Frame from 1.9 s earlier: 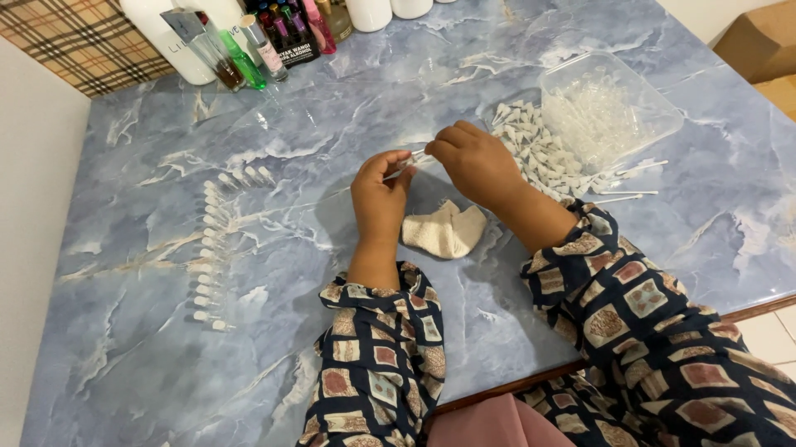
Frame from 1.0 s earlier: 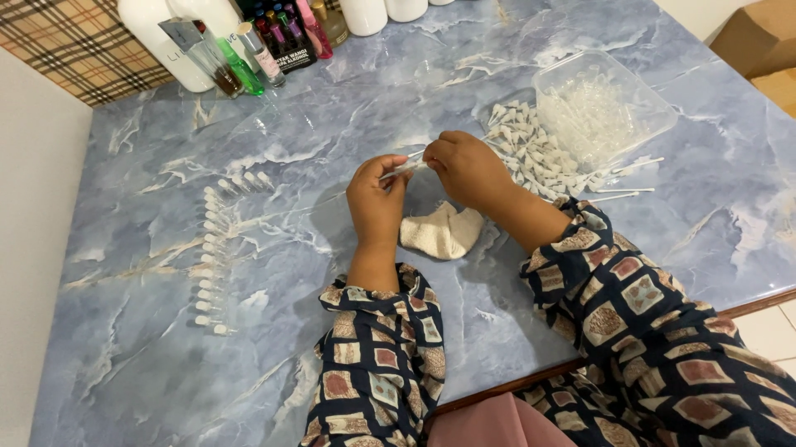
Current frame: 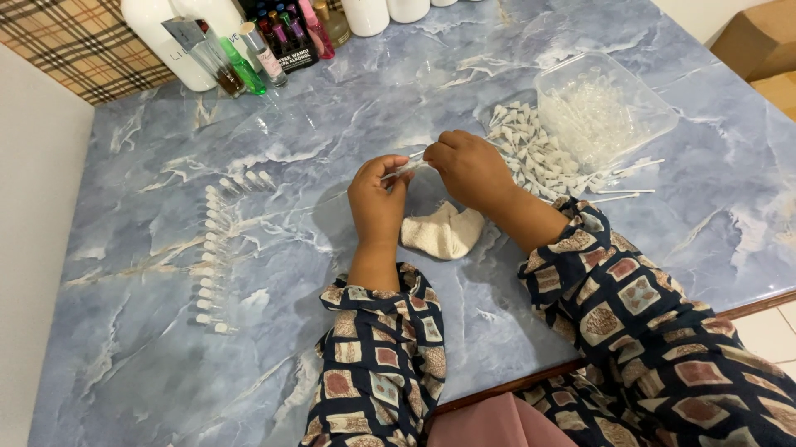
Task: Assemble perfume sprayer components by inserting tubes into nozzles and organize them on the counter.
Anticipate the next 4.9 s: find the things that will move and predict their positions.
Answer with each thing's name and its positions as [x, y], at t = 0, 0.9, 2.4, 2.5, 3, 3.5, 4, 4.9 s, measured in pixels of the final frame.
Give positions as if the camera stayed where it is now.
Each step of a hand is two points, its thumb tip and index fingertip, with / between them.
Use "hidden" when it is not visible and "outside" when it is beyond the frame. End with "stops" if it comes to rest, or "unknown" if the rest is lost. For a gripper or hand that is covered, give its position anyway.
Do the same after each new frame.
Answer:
white cotton swab: [417, 165] [416, 165] [415, 167] [415, 167] [419, 156] [415, 188] [420, 216] [420, 216]
left hand: [411, 172]/[405, 160] [410, 173]/[404, 161] [411, 174]/[405, 162] [411, 174]/[405, 162] [400, 172]/[391, 159] [396, 168]/[388, 152] [402, 170]/[394, 154] [413, 184]/[408, 161]
right hand: [432, 157]/[433, 159] [433, 155]/[435, 160] [435, 158]/[434, 164] [436, 156]/[434, 163] [444, 150]/[441, 152] [436, 185]/[433, 184] [424, 193]/[421, 185] [426, 189]/[420, 168]

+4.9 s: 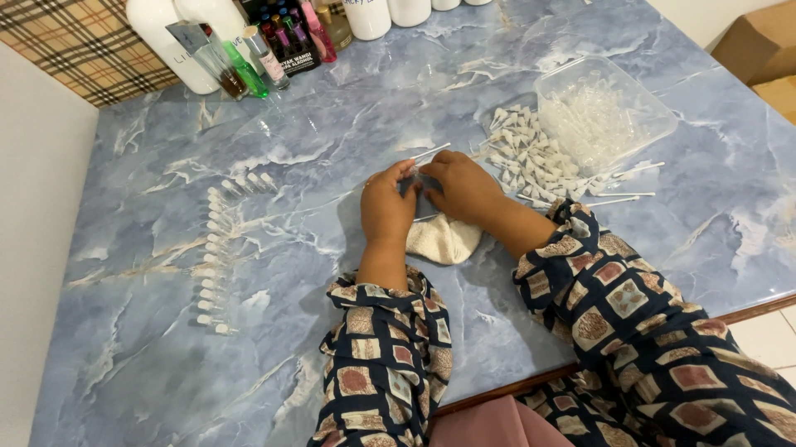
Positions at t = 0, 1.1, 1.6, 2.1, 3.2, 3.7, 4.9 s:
white nozzle cap with stem: hidden hidden hidden [435, 150] [387, 184] [399, 185] [398, 185]
white cotton swab: [425, 217] hidden hidden hidden hidden [421, 188] [417, 192]
left hand: [416, 187]/[412, 165] [475, 160]/[483, 144] [466, 148]/[463, 131] [434, 168]/[435, 154] [396, 188]/[394, 180] [409, 189]/[407, 181] [405, 191]/[404, 179]
right hand: [429, 193]/[423, 171] [487, 165]/[482, 158] [486, 152]/[485, 157] [445, 166]/[443, 162] [433, 205]/[437, 201] [431, 188]/[444, 194] [426, 191]/[434, 194]

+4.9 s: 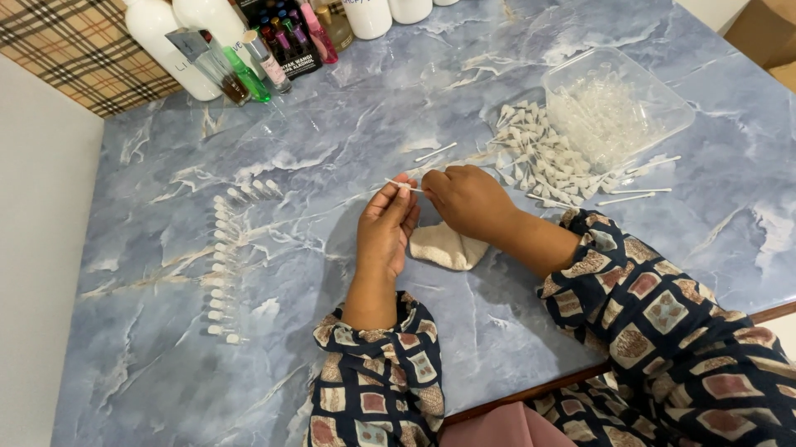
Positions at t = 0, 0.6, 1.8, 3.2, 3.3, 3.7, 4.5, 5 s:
white nozzle cap with stem: [399, 184] [392, 181] hidden hidden hidden [407, 179] [420, 178] [427, 170]
white cotton swab: [419, 190] [425, 209] hidden hidden hidden hidden [436, 213] [436, 213]
cream cloth: [446, 247] [446, 247] [428, 211] [426, 222] [426, 222] [435, 241] [442, 244] [442, 244]
left hand: [407, 189]/[405, 177] [398, 189]/[395, 175] [423, 199]/[417, 187] [416, 188]/[412, 183] [415, 189]/[412, 182] [407, 188]/[411, 170] [418, 185]/[417, 173] [428, 197]/[418, 171]
right hand: [428, 189]/[437, 192] [438, 205]/[438, 204] [430, 175]/[426, 169] [431, 195]/[430, 182] [432, 193]/[431, 182] [436, 223]/[434, 208] [426, 180]/[425, 170] [436, 170]/[431, 162]

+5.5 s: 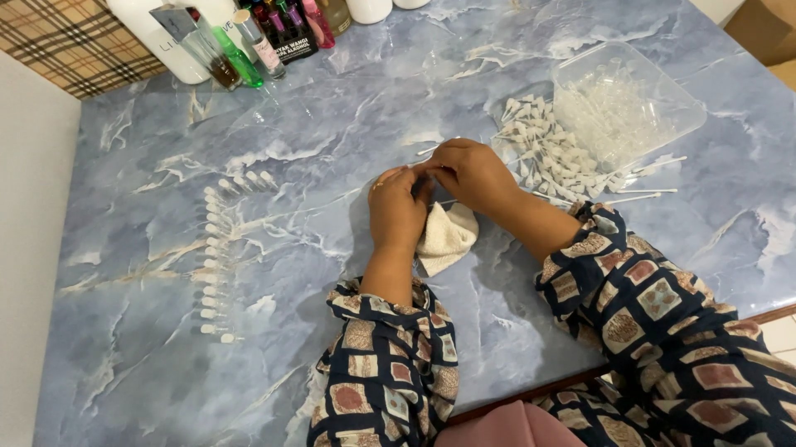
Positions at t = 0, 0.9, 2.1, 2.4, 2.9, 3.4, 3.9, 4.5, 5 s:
small clear vial: hidden [418, 153] [412, 146] [400, 143] [415, 149] stops
white nozzle cap with stem: [424, 152] [414, 139] [413, 133] [410, 129] [413, 132] stops
left hand: [434, 184]/[426, 179] [416, 157]/[414, 136] [413, 156]/[398, 141] [399, 156]/[380, 142] [410, 156]/[407, 143] [405, 157]/[415, 146] [407, 156]/[415, 146] [415, 158]/[416, 146] [418, 158]/[416, 147]
right hand: [431, 169]/[428, 164] [418, 161]/[411, 128] [426, 146]/[412, 122] [431, 142]/[413, 124] [423, 157]/[409, 120] [422, 154]/[408, 122] [427, 152]/[412, 120] [424, 155]/[409, 126] [427, 157]/[408, 126]

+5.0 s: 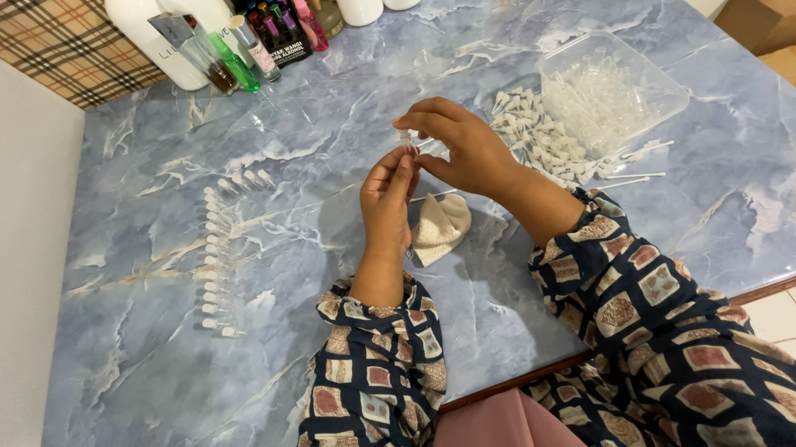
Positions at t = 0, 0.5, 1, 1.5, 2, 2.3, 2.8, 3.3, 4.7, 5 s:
small clear vial: [409, 149] [403, 147] [400, 144] [296, 162] [272, 176] [271, 176] [270, 177] [270, 177] [275, 182] [275, 182]
white nozzle cap with stem: [404, 135] [400, 132] [403, 130] [293, 149] [268, 164] [267, 166] [266, 167] [265, 167] [267, 175] [267, 175]
left hand: [409, 156]/[407, 145] [405, 153]/[398, 140] [409, 148]/[399, 141] [298, 168]/[291, 161] [270, 197]/[266, 181] [270, 197]/[266, 183] [270, 197]/[264, 181] [271, 199]/[265, 183] [408, 171]/[404, 156] [408, 176]/[405, 157]
right hand: [417, 154]/[397, 125] [412, 149]/[394, 116] [407, 147]/[405, 115] [298, 163]/[291, 149] [277, 176]/[271, 165] [276, 178]/[272, 165] [279, 178]/[271, 167] [281, 180]/[271, 168] [408, 171]/[401, 149] [408, 173]/[401, 150]

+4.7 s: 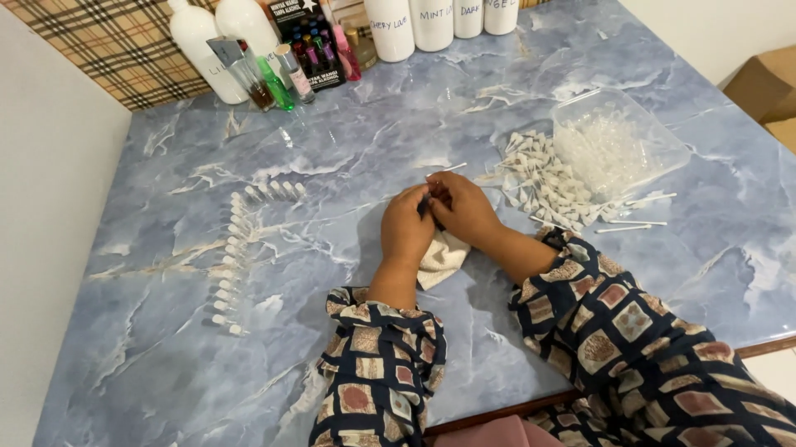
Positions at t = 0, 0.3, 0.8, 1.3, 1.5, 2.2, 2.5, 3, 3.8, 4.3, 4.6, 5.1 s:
small clear vial: hidden hidden hidden hidden hidden hidden hidden hidden [603, 97] [464, 158] [446, 169] [449, 168]
left hand: [432, 202]/[430, 187] [432, 206]/[431, 188] [432, 207]/[431, 190] [433, 207]/[431, 189] [433, 208]/[432, 190] [498, 145]/[496, 115] [595, 124]/[600, 98] [595, 152]/[595, 136] [591, 117]/[609, 83] [465, 167]/[460, 145] [447, 183]/[438, 162] [450, 183]/[436, 163]
right hand: [432, 202]/[428, 181] [432, 204]/[428, 182] [430, 206]/[426, 182] [431, 207]/[428, 185] [430, 207]/[427, 184] [487, 140]/[491, 104] [627, 99]/[627, 79] [602, 150]/[600, 136] [609, 102]/[601, 95] [474, 157]/[472, 147] [457, 173]/[452, 163] [462, 173]/[457, 160]

